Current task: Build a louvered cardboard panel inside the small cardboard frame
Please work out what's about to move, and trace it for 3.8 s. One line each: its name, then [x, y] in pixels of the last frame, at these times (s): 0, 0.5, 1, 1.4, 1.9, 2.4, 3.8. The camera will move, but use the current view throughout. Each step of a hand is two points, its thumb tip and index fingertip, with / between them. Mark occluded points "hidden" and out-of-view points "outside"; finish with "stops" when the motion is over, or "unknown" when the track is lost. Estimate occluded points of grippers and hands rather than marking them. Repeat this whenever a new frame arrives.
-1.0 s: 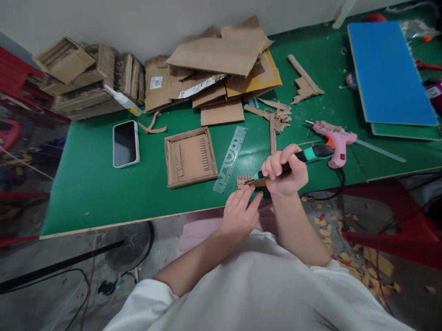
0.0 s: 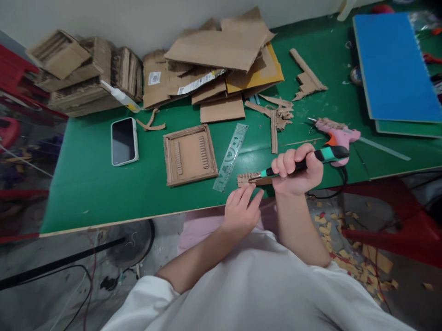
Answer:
right hand: [316, 149]/[301, 162] [307, 151]/[296, 164] [304, 153]/[295, 166] [299, 157]/[295, 167] [304, 154]/[297, 164] [307, 152]/[297, 164] [297, 158]/[291, 167]

